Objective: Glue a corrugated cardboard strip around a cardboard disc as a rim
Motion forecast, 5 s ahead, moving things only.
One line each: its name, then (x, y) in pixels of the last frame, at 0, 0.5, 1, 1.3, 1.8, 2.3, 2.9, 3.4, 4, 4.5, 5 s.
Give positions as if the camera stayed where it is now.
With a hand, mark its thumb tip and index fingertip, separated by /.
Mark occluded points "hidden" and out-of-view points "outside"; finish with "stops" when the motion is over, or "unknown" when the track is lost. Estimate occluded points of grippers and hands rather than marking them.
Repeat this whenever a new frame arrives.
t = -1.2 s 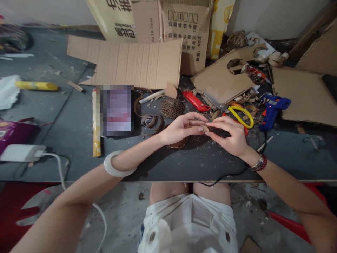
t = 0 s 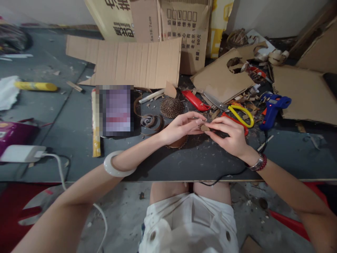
small flat cardboard piece: (170, 90) (170, 90) (170, 90) (170, 90) (170, 90) (170, 90) (170, 90) (208, 123) stops
tiny cardboard cutout: (204, 128) (204, 128) (204, 128) (204, 127) (204, 127) (205, 128) (216, 118) (213, 120) hidden hidden hidden
left hand: (204, 122)/(205, 120) (206, 129)/(206, 121) (205, 130)/(206, 121) (205, 131)/(206, 121) (204, 130)/(206, 121) (204, 132)/(208, 126) (176, 98)/(176, 96) (202, 124)/(207, 120) (204, 124)/(208, 119) (207, 133)/(208, 120) (206, 129)/(202, 121)
right hand: (209, 132)/(204, 126) (208, 132)/(205, 126) (209, 131)/(204, 126) (209, 131)/(204, 126) (210, 131)/(205, 127) (210, 128)/(210, 129) (216, 119)/(217, 120) (214, 123)/(216, 125) (210, 130)/(213, 120) (208, 131)/(207, 124) (208, 134)/(206, 125)

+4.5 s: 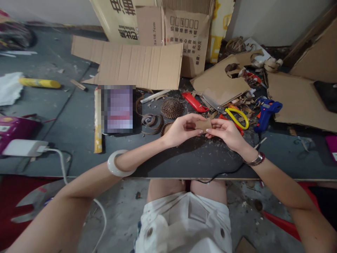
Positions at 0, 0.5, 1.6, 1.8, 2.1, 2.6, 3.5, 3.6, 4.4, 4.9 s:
left hand: (204, 133)/(206, 121) (203, 130)/(200, 122) (205, 128)/(202, 125) (203, 130)/(203, 124) (203, 133)/(206, 122) (204, 131)/(206, 126) (203, 135)/(207, 125) (204, 135)/(207, 125) (205, 134)/(206, 129) (204, 132)/(206, 128)
right hand: (206, 131)/(205, 125) (205, 134)/(204, 126) (204, 133)/(206, 128) (205, 136)/(206, 129) (206, 135)/(205, 128) (207, 130)/(205, 125) (206, 132)/(206, 126) (207, 131)/(207, 126) (204, 139)/(205, 130) (205, 136)/(205, 128)

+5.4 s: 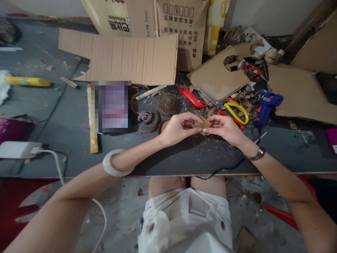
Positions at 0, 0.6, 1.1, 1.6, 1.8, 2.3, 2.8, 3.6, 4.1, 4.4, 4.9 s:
right hand: (203, 131)/(204, 124) (203, 129)/(203, 124) (203, 129)/(205, 128) (203, 130)/(206, 131) stops

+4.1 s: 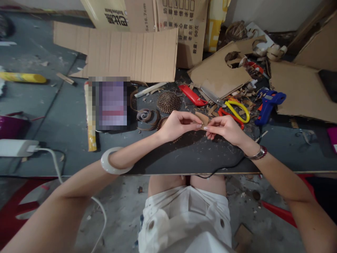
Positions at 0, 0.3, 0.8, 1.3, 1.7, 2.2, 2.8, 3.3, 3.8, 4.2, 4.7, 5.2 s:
scissors with red and yellow handles: (225, 106) (225, 106) (225, 106) (225, 106) (225, 106) (225, 106) (222, 106) (222, 108) (233, 98) (227, 114) (221, 121) (220, 121)
small flat cardboard piece: (202, 119) (202, 119) (202, 118) (202, 118) (202, 119) (202, 118) (195, 112) (189, 104) (184, 96) stops
left hand: (203, 127)/(202, 125) (203, 127)/(202, 124) (202, 127)/(202, 122) (202, 127)/(202, 122) (202, 127)/(202, 123) (202, 127)/(202, 123) (199, 119)/(196, 115) (192, 110)/(190, 107) (186, 102)/(182, 94) (185, 101)/(181, 94) (186, 101)/(182, 95) (188, 104)/(183, 95)
right hand: (203, 130)/(205, 131) (203, 130)/(205, 131) (203, 129)/(205, 131) (203, 129)/(206, 132) (203, 129)/(206, 130) (203, 130)/(206, 130) (225, 110)/(223, 109) (226, 117)/(230, 105) (230, 104)/(230, 108) (221, 121)/(228, 121) (216, 131)/(222, 129) (215, 129)/(221, 131)

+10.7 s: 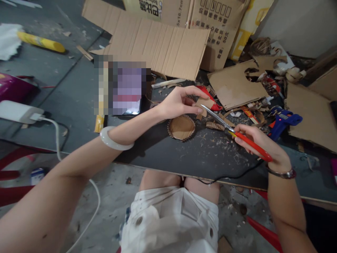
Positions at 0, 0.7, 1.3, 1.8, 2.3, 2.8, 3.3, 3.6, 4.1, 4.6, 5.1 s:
left hand: (205, 112)/(207, 100) (204, 119)/(210, 106) (204, 119)/(210, 106) (204, 118)/(209, 106) (203, 119)/(208, 106) (205, 117)/(204, 98) (205, 110)/(203, 92) stops

